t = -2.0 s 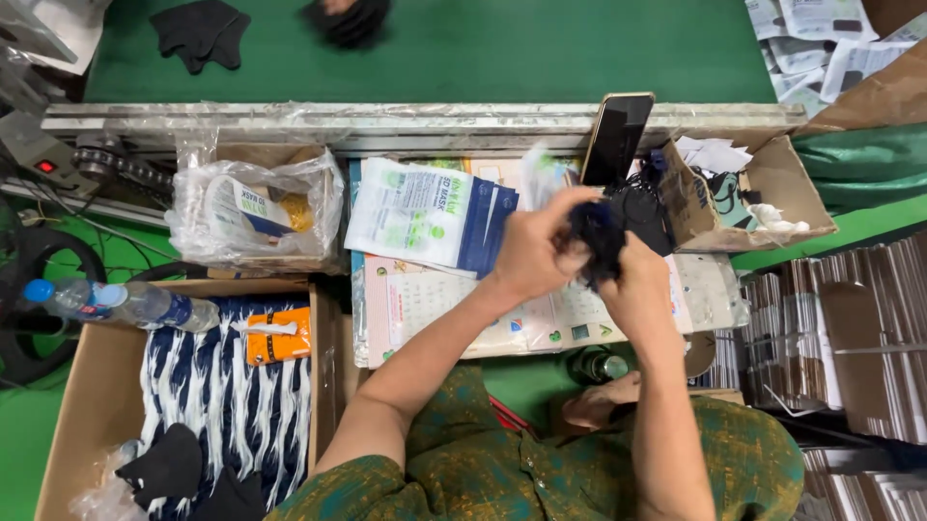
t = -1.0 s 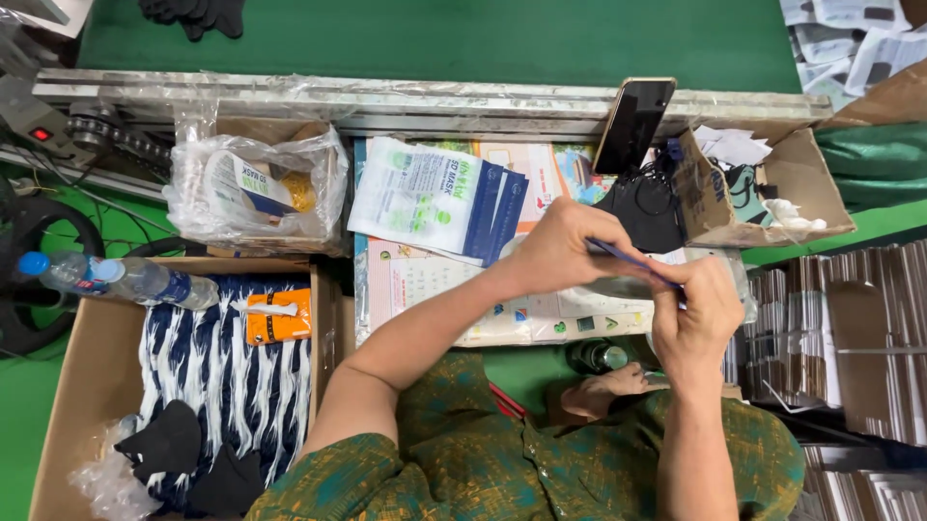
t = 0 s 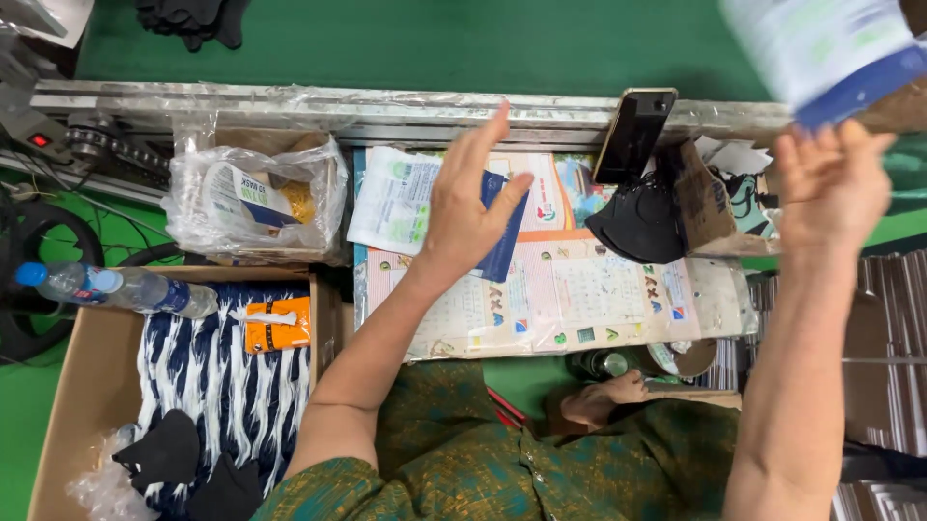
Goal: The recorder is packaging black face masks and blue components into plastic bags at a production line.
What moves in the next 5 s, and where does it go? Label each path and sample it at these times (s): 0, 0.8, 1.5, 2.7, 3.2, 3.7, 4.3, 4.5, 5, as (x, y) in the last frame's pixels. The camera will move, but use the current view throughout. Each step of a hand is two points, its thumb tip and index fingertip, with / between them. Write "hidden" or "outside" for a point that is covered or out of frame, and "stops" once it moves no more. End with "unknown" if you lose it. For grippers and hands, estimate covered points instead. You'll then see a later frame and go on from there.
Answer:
stack of black face masks: (191, 17) (191, 17) (191, 17) (191, 17) outside (486, 68) (580, 258) (682, 307) (600, 220)
left hand: (533, 184)/(510, 114) (513, 221)/(494, 182) (533, 232)/(547, 209) (479, 84)/(476, 45) (347, 10)/outside (441, 113)/(443, 93) (553, 252)/(552, 230) (495, 200)/(507, 181) (576, 280)/(576, 252)
right hand: (846, 133)/(817, 130) (575, 270)/(591, 274) (572, 271)/(587, 268) (569, 270)/(588, 277) (571, 264)/(589, 270) (576, 261)/(592, 266) (581, 260)/(584, 231) (665, 287)/(662, 239) (606, 243)/(618, 226)

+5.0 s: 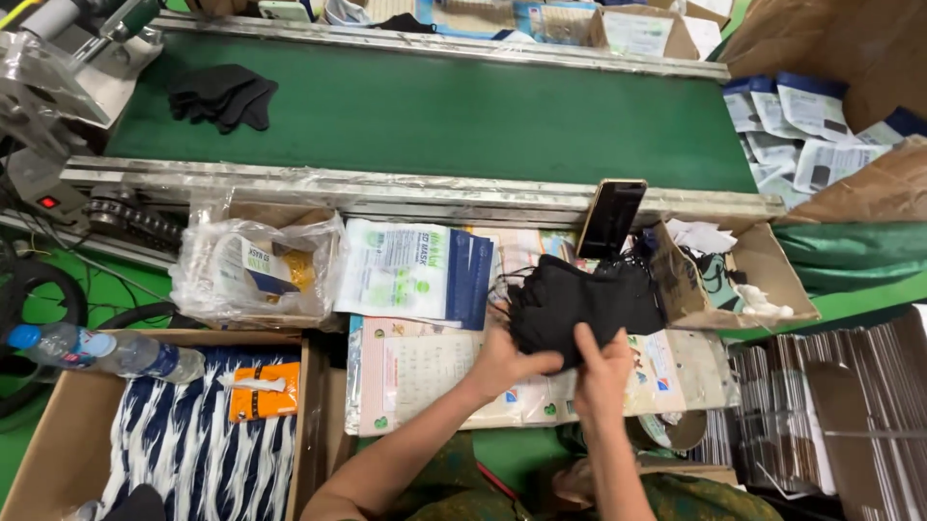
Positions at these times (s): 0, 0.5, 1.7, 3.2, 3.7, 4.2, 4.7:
stack of black face masks: (569, 308) (549, 353) (558, 409) (586, 345) (588, 339) hidden hidden
white and blue mask pouch: (406, 271) (406, 271) (406, 271) (409, 273) (510, 323) (548, 337) (578, 394)
left hand: (556, 362)/(556, 334) (540, 384)/(524, 318) (538, 406)/(561, 403) (462, 278)/(464, 279) (521, 315)/(522, 313) (590, 386)/(602, 336) (603, 398)/(609, 354)
right hand: (584, 325)/(595, 308) (540, 387)/(560, 350) (542, 388)/(554, 344) (563, 353)/(579, 341) (559, 343)/(574, 326) (576, 384)/(587, 386) (615, 403)/(611, 388)

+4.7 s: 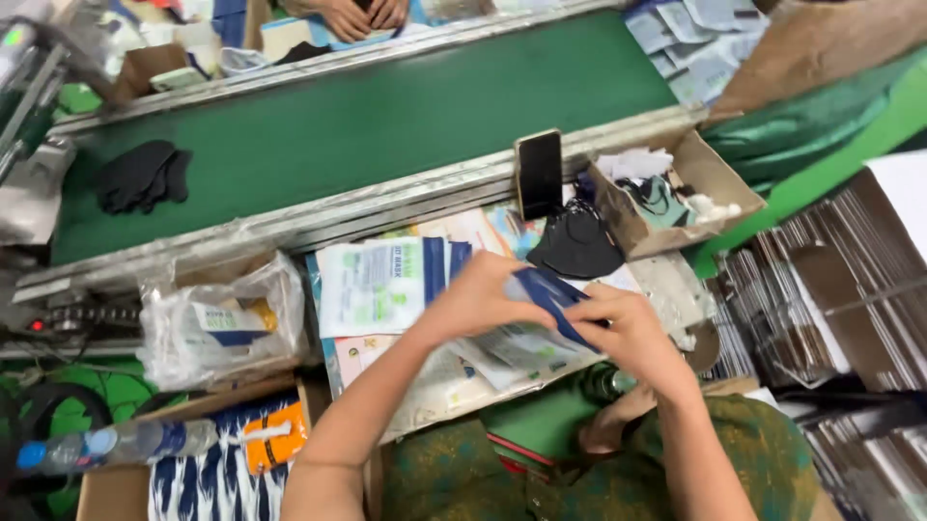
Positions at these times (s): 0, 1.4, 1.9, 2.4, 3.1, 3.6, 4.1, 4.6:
white and blue mask pouch: (529, 321) (504, 313) (661, 81) hidden hidden hidden hidden hidden
left hand: (548, 318)/(546, 276) (492, 276)/(492, 276) (440, 272)/(422, 238) (431, 283)/(399, 246) (393, 336)/(384, 266) (395, 329)/(387, 266) (395, 329)/(376, 264) (393, 328)/(372, 265)
right hand: (572, 320)/(565, 307) (545, 308)/(554, 309) (639, 125)/(625, 127) (515, 310)/(508, 299) (465, 285)/(467, 265) (423, 258)/(427, 241) (387, 271)/(406, 267) (396, 272)/(424, 231)

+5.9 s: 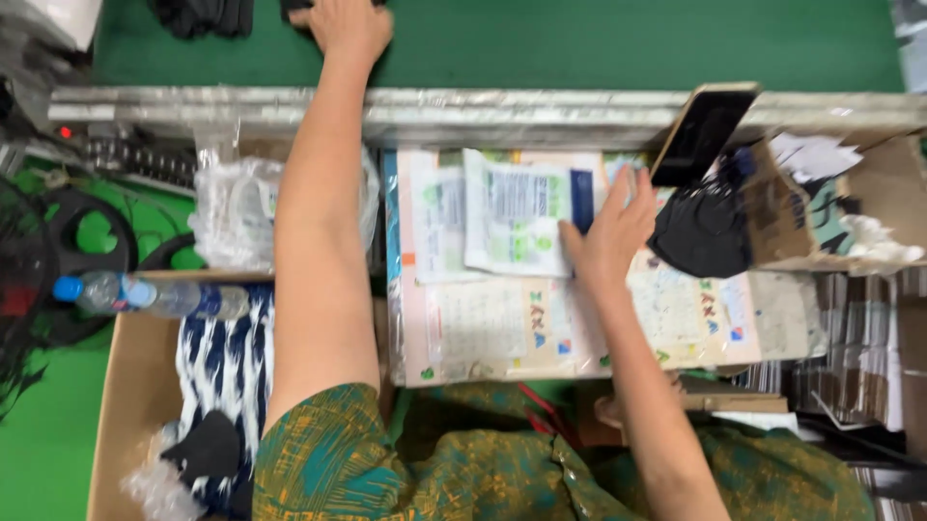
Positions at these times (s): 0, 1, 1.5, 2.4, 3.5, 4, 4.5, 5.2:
stack of black face masks: (330, 10) (595, 361) (693, 330) (621, 347) (707, 338) (701, 291) (746, 414) hidden
white and blue mask pouch: (529, 217) (493, 219) (493, 219) (493, 219) (484, 207) (540, 221) (637, 259) (671, 370)
left hand: (372, 7)/outside (540, 306)/(540, 265) (581, 334)/(592, 256) (610, 351)/(598, 272) (543, 206)/(537, 200) (576, 243)/(581, 234) (614, 276)/(637, 204) (686, 371)/(701, 342)
right hand: (566, 223)/(628, 172) (595, 304)/(598, 262) (690, 295)/(708, 273) (597, 334)/(607, 316) (653, 305)/(682, 276) (622, 276)/(638, 245) (667, 324)/(682, 298) (678, 361)/(674, 341)

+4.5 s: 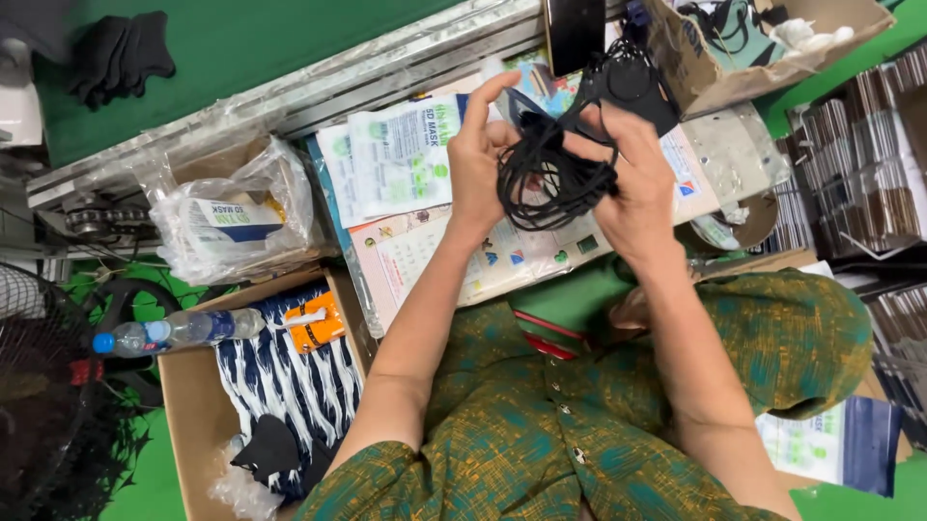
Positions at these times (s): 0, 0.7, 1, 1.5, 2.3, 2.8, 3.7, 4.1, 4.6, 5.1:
white and blue mask pouch: (521, 116) (579, 203) (608, 185) (584, 167) outside outside hidden hidden hidden hidden
stack of black face masks: (119, 58) (119, 58) (119, 58) (119, 58) (119, 58) (211, 6) (777, 240) (544, 143) (535, 201) (537, 209)
left hand: (524, 148)/(514, 69) (601, 202)/(609, 172) (607, 180)/(612, 150) (587, 144)/(588, 126) (405, 48)/outside (230, 12)/(206, 0) (411, 156)/(428, 120) (546, 186)/(533, 155) (535, 228)/(513, 160) (545, 227)/(534, 162)
right hand: (576, 169)/(568, 134) (615, 207)/(605, 189) (632, 186)/(649, 148) (637, 157)/(646, 134) outside/(631, 28) (571, 128)/(570, 134) (669, 172)/(677, 112) (559, 164)/(582, 126) (558, 216)/(568, 193) (537, 230)/(538, 164)

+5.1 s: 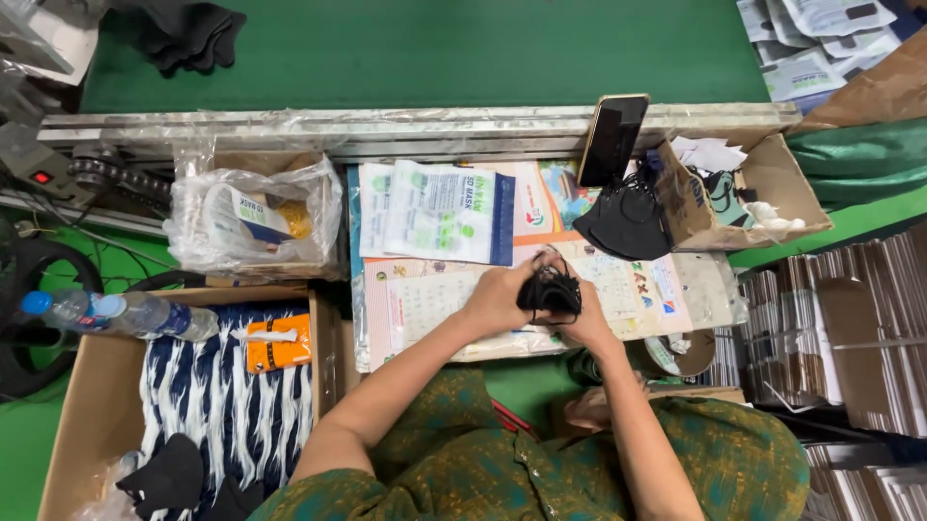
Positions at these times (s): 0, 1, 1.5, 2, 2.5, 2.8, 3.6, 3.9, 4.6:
stack of black face masks: (549, 292) (599, 252) (596, 252) (606, 254) (599, 262) (597, 272) hidden hidden hidden
white and blue mask pouch: (449, 213) (442, 213) (444, 211) (438, 206) (537, 240) (551, 229) (570, 281) (587, 284) (563, 266)
left hand: (549, 311)/(554, 255) (499, 209)/(486, 199) (493, 210)/(494, 208) (494, 198)/(497, 198) (532, 225)/(545, 196) (591, 251)/(582, 211) (600, 276)/(606, 245) (613, 267)/(618, 250) (567, 225)/(569, 218)
right hand: (534, 314)/(549, 259) (578, 272)/(604, 251) (574, 265)/(587, 247) (577, 268)/(592, 243) (579, 255)/(600, 238) (596, 268)/(596, 246) (609, 291)/(601, 280) (631, 268)/(634, 260) (623, 257)/(631, 261)

